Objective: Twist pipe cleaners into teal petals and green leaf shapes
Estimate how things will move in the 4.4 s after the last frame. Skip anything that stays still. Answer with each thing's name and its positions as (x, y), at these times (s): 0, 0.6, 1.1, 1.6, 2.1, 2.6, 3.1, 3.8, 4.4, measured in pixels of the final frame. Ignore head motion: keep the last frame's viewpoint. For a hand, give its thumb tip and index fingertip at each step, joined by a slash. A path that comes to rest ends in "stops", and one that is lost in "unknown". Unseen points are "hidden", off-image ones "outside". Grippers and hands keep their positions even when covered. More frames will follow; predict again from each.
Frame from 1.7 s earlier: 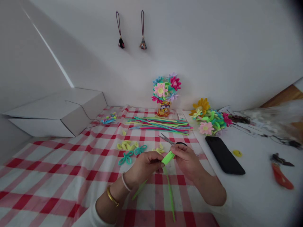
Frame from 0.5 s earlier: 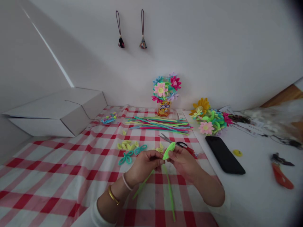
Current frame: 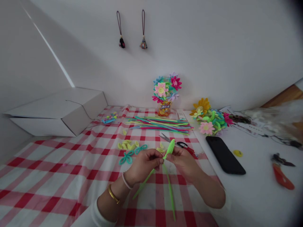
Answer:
green pipe cleaner leaf: (170, 149) (169, 149) (157, 157) (159, 148) (159, 150) (161, 150) (158, 150) (158, 152) (160, 153)
left hand: (164, 160)/(162, 160) (163, 160)/(164, 162) (156, 148)/(154, 149) (153, 145)/(151, 146) (153, 145)/(153, 149) (156, 150)/(154, 150) (157, 150)/(154, 151) (154, 146)/(153, 152) (157, 148)/(157, 154)
right hand: (167, 155)/(165, 153) (165, 158)/(162, 156) (160, 167)/(162, 170) (166, 150)/(165, 153) (163, 154)/(161, 155) (167, 152)/(167, 154) (165, 153)/(164, 155) stops

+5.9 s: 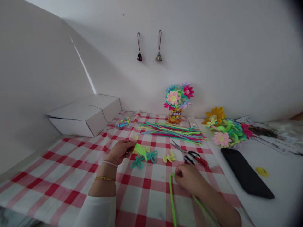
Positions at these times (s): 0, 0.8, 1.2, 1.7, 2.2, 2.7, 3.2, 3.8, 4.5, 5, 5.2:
long bent green pipe cleaner: (172, 180) (169, 175) (171, 163) (173, 165) (172, 177) (168, 180) (166, 181) (166, 184) (168, 185) (169, 182) (168, 179)
left hand: (138, 142)/(133, 147) (140, 139)/(139, 143) (156, 148)/(157, 152) (171, 165)/(168, 167) (174, 166)/(174, 168) (175, 166)/(175, 165) (176, 168)/(175, 166) (176, 169)/(177, 168) (177, 175)/(181, 172) (178, 175)/(181, 172) (178, 171)/(179, 171)
right hand: (180, 176)/(177, 179) (175, 173)/(175, 176) (174, 166)/(173, 162) (177, 163)/(175, 159) (178, 167)/(178, 167) (178, 167)/(177, 164) (178, 169)/(177, 165) (177, 164)/(178, 162) (179, 162)/(176, 160) (180, 161)/(178, 161) (180, 159)/(180, 159)

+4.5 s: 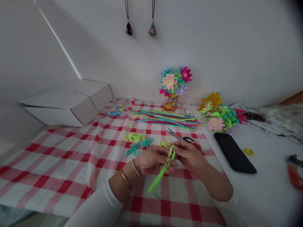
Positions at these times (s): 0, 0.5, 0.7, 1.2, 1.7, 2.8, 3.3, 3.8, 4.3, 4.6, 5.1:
long bent green pipe cleaner: (163, 169) (164, 166) (163, 164) (164, 162) (165, 161) (167, 163) (167, 163) (165, 162) (161, 146) (157, 142) (158, 139)
left hand: (172, 160)/(175, 157) (173, 159)/(176, 157) (173, 156)/(173, 156) (172, 152)/(173, 156) (172, 152)/(176, 155) (173, 156)/(176, 158) (173, 156)/(175, 158) (172, 157)/(174, 159) (163, 141)/(163, 142) (154, 135)/(154, 135) (155, 134)/(155, 135)
right hand: (174, 148)/(171, 145) (175, 146)/(173, 146) (175, 144)/(175, 145) (174, 149)/(173, 143) (174, 147)/(173, 144) (178, 143)/(178, 141) (178, 141)/(177, 140) (178, 141)/(176, 142) (177, 141)/(174, 142) (164, 157)/(164, 162) (171, 147)/(171, 149)

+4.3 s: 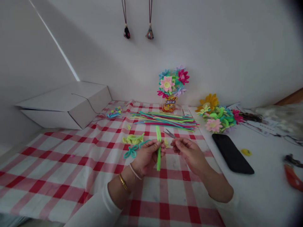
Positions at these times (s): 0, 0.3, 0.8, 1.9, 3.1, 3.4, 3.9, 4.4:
long bent green pipe cleaner: (159, 148) (155, 144) (156, 141) (155, 140) (151, 147) (151, 148) (151, 152) (153, 158)
left hand: (161, 143)/(162, 143) (152, 137)/(152, 137) (153, 136)/(153, 137) (156, 137)/(155, 137) (136, 128)/(145, 130) (135, 129)/(145, 131) (139, 130)/(145, 136) (142, 131)/(144, 138)
right hand: (175, 143)/(172, 143) (162, 159)/(163, 164) (169, 149)/(169, 151) (170, 148)/(166, 146) (162, 163)/(168, 170) (161, 164)/(168, 171) (161, 168)/(168, 173) (160, 171)/(166, 177)

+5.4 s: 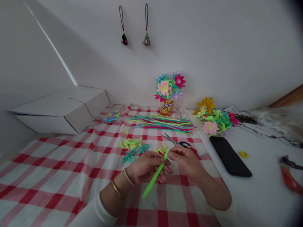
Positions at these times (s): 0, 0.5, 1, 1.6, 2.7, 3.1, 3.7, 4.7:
long bent green pipe cleaner: (158, 172) (159, 165) (161, 163) (165, 160) (166, 160) (165, 160) stops
left hand: (166, 160)/(170, 162) (167, 157)/(166, 158) (166, 155)/(165, 159) (168, 157)/(166, 160) (169, 159)/(166, 160) (168, 159)/(168, 161) (168, 158)/(166, 161) (166, 159)/(165, 162)
right hand: (169, 152)/(167, 154) (171, 152)/(172, 154) (172, 154)/(171, 153) (170, 155)/(171, 155) (179, 145)/(178, 148) (171, 155)/(170, 148) (174, 151)/(174, 145) (173, 148)/(172, 148)

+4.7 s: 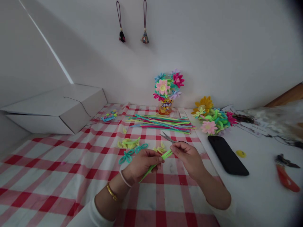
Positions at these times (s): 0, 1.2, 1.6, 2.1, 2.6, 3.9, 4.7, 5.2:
long bent green pipe cleaner: (162, 159) (159, 162) (157, 160) (153, 166) (152, 168) (152, 152) (155, 151) (160, 166)
left hand: (165, 159)/(163, 162) (162, 159)/(163, 162) (161, 157)/(162, 160) (162, 159)/(163, 161) (161, 160)/(163, 163) (154, 144)/(153, 145) (159, 150)/(160, 151) (166, 161)/(166, 164)
right hand: (171, 147)/(170, 148) (169, 154)/(168, 149) (171, 152)/(170, 150) (168, 157)/(164, 157) (166, 158)/(163, 153) (163, 166)/(163, 171) (173, 162)/(174, 164) (167, 159)/(163, 160)

